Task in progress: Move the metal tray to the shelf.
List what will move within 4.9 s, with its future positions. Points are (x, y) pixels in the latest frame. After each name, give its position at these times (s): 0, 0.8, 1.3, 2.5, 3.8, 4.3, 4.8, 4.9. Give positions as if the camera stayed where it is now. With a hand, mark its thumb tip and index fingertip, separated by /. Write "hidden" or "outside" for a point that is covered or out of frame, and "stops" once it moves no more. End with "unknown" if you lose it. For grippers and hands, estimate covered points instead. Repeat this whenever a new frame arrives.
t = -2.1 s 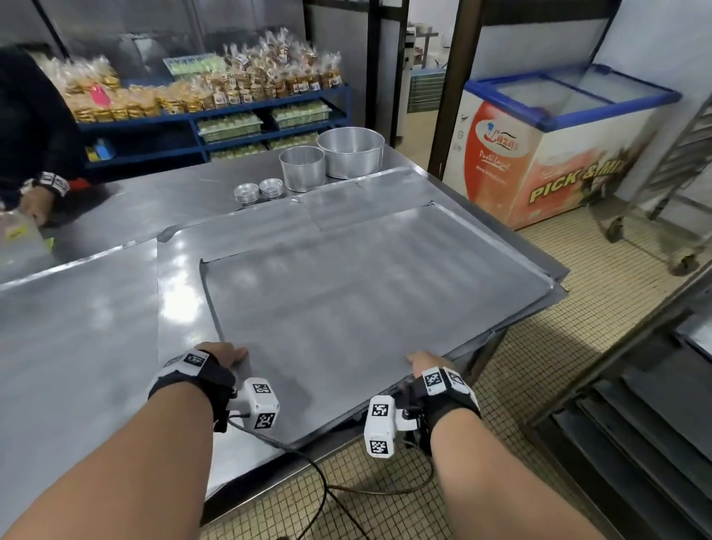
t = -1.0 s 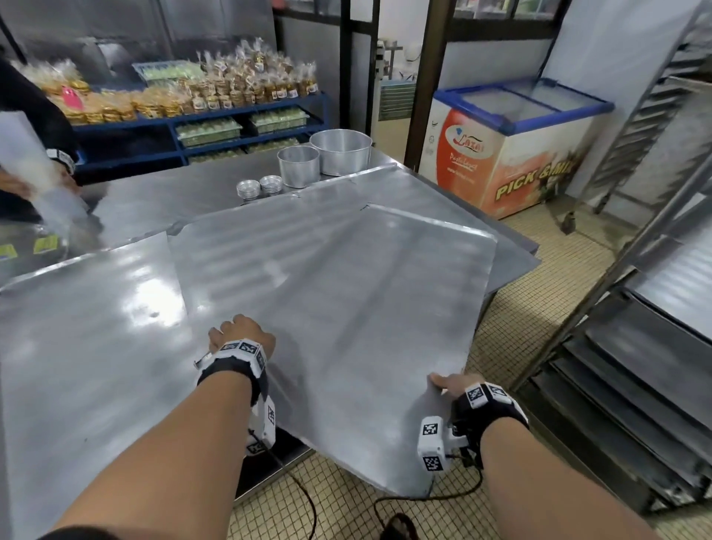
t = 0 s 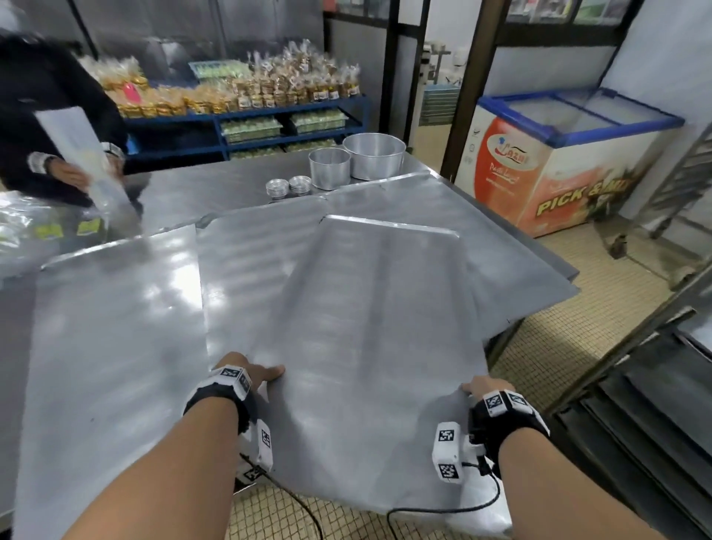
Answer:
flat metal baking tray: (380, 340) (354, 362) (355, 356) (354, 345) (368, 386) (336, 409) (399, 433) (435, 449)
left hand: (288, 370)/(252, 385) (287, 451)/(243, 489) (290, 447)/(256, 464) (291, 431)/(245, 460) (283, 454)/(254, 478) (222, 447)/(188, 468) (281, 407)/(255, 410) (315, 410)/(289, 410)
right hand: (467, 406)/(466, 399) (442, 357)/(467, 354) (453, 341)/(462, 339) (450, 344)/(454, 343) (453, 377)/(470, 369) (444, 403)/(466, 402) (524, 502)/(552, 515) outside

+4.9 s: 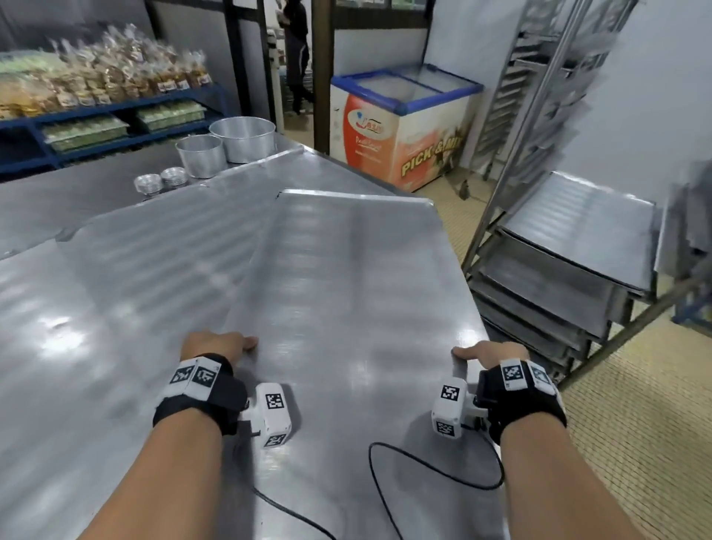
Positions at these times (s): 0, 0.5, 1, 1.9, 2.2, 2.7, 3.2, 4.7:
flat metal baking tray: (356, 332) (516, 341) (602, 311) (597, 230) (593, 218) (605, 201) (606, 199) (613, 184)
left hand: (256, 340)/(232, 351) (404, 314)/(374, 309) (477, 293)/(444, 292) (497, 249)/(470, 250) (499, 241)/(480, 244) (517, 223)/(500, 224) (525, 211)/(505, 213) (519, 263)/(545, 233)
right hand: (448, 354)/(476, 363) (614, 420)/(643, 446) (688, 408)/(711, 428) (650, 313)/(665, 332) (647, 300)/(659, 315) (654, 274)/(668, 289) (651, 265)/(668, 278) (605, 294)/(621, 261)

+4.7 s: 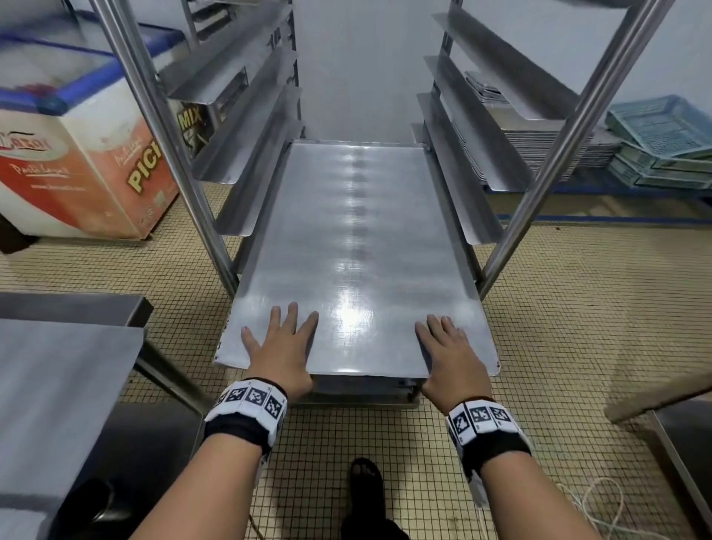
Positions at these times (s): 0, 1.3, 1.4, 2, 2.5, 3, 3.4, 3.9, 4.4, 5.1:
flat metal baking tray: (356, 239) (372, 159) (369, 161) (354, 193) hidden hidden hidden hidden hidden hidden
left hand: (300, 379)/(313, 307) (319, 274)/(327, 226) (319, 275)/(324, 227) (198, 406)/(192, 382) outside outside outside outside outside outside
right hand: (422, 373)/(419, 315) (413, 272)/(411, 229) (412, 273)/(412, 230) (300, 347)/(299, 333) outside outside outside unknown

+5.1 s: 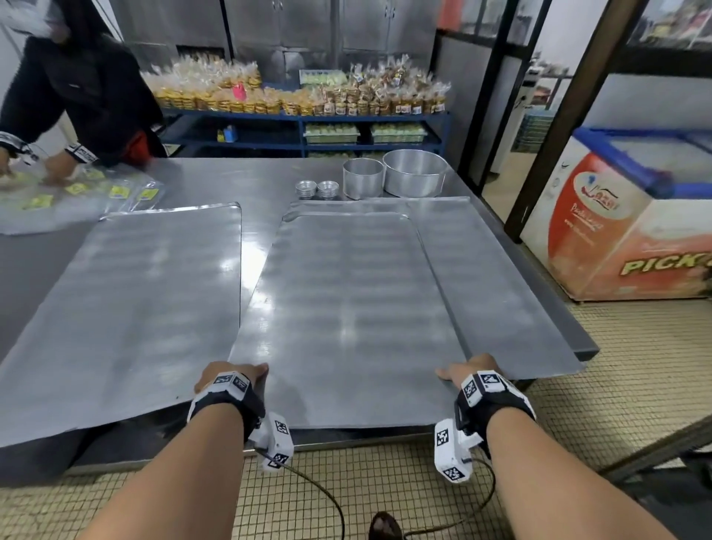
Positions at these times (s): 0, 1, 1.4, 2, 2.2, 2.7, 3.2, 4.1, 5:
flat metal baking tray: (354, 306) (365, 277) (362, 275) (313, 299) (301, 316) (296, 372) (299, 381) (294, 408) (277, 398)
left hand: (273, 366)/(243, 377) (287, 322)/(261, 334) (276, 309)/(250, 331) (230, 325)/(202, 333) (215, 343)/(188, 352) (199, 407)/(166, 422) (205, 402)/(185, 425) (199, 410)/(178, 418) (249, 336)/(232, 343)
right hand: (447, 378)/(467, 375) (428, 317)/(444, 324) (417, 315)/(452, 320) (397, 328)/(418, 339) (391, 356)/(421, 366) (391, 418)/(424, 422) (392, 413)/(429, 426) (394, 429)/(426, 440) (372, 522)/outside

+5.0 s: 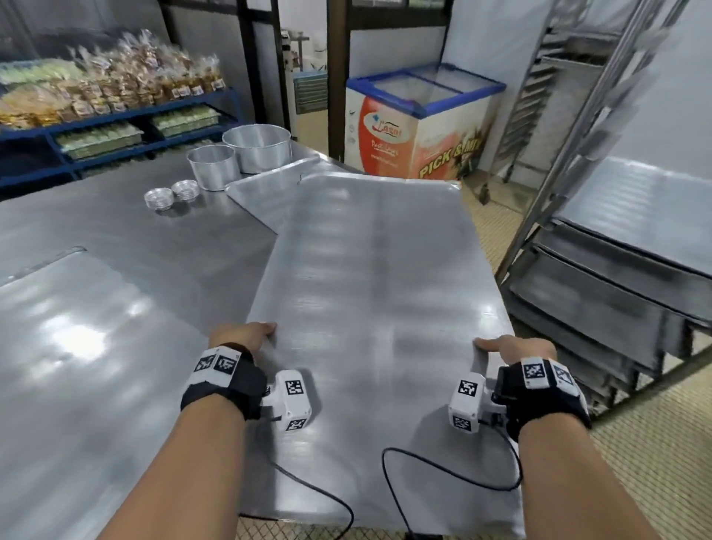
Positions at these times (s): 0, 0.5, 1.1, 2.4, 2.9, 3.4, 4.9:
flat metal baking tray: (378, 317) (502, 346) (650, 339) (679, 224) (684, 204) (687, 198) (705, 168)
left hand: (273, 325)/(260, 343) (384, 312)/(359, 316) (509, 303)/(482, 303) (560, 225)/(538, 229) (576, 200)/(548, 202) (582, 191)/(552, 196) (595, 246)/(633, 219)
right hand: (470, 346)/(499, 358) (616, 426)/(642, 441) outside outside outside outside (679, 273)/(694, 239)

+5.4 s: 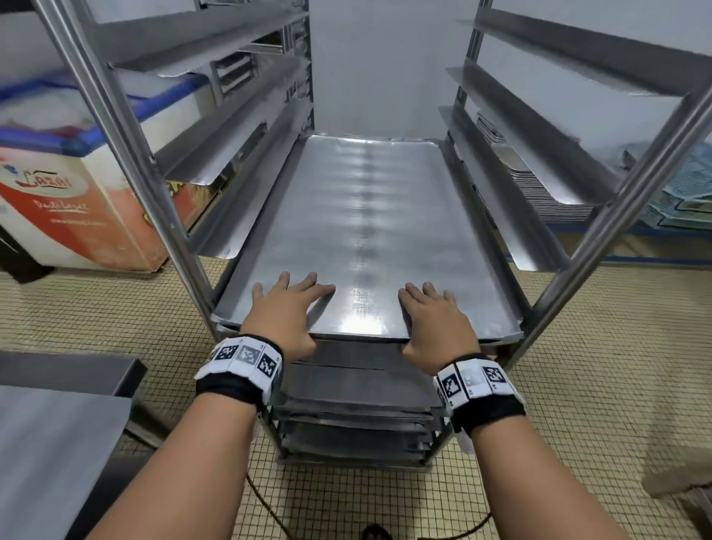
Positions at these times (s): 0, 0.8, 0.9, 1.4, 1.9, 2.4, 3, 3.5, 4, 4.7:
flat metal baking tray: (369, 223) (383, 199) (380, 199) (364, 215) (364, 215) hidden hidden hidden hidden hidden
flat metal baking tray: (44, 457) (44, 457) (44, 457) (44, 457) outside outside outside outside outside hidden
left hand: (303, 341)/(335, 284) (307, 297)/(335, 251) (311, 300)/(330, 251) (250, 372)/(244, 329) outside outside outside outside unknown
right hand: (409, 339)/(400, 292) (402, 301)/(397, 262) (399, 303)/(396, 259) (323, 353)/(325, 307) (119, 471)/(112, 448) (58, 506)/(64, 455) (92, 516)/(127, 398) outside/(100, 471) outside outside

